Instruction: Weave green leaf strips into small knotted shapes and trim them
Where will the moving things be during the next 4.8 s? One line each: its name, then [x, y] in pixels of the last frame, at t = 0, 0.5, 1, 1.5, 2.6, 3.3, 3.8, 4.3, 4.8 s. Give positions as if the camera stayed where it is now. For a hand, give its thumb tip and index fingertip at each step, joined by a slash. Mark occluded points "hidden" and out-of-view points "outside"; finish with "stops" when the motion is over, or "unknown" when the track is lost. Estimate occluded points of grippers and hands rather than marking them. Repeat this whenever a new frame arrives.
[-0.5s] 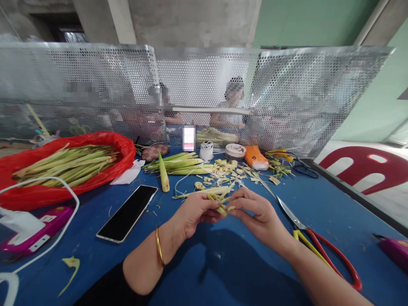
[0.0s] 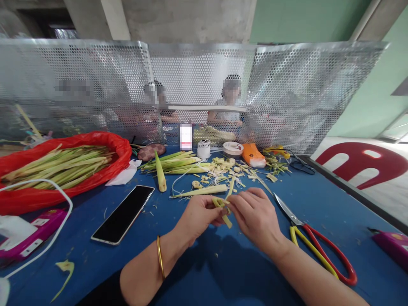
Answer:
woven green leaf strip: [224, 207] [226, 209] [224, 204] [214, 195] [221, 199] [221, 200] [221, 199] [216, 190] [209, 196]
left hand: [237, 211]/[231, 211] [237, 214]/[236, 218] [234, 206]/[227, 203] [219, 196]/[217, 194] [223, 202]/[222, 200] [224, 202]/[226, 199] [222, 203]/[226, 198] [217, 196]/[221, 192] [206, 204]/[205, 184]
right hand: [232, 202]/[227, 208] [231, 199]/[234, 210] [229, 197]/[233, 210] [231, 201]/[227, 197] [229, 200]/[234, 209] [227, 199]/[225, 202] [223, 198]/[224, 204] [217, 189]/[221, 195] [207, 196]/[209, 193]

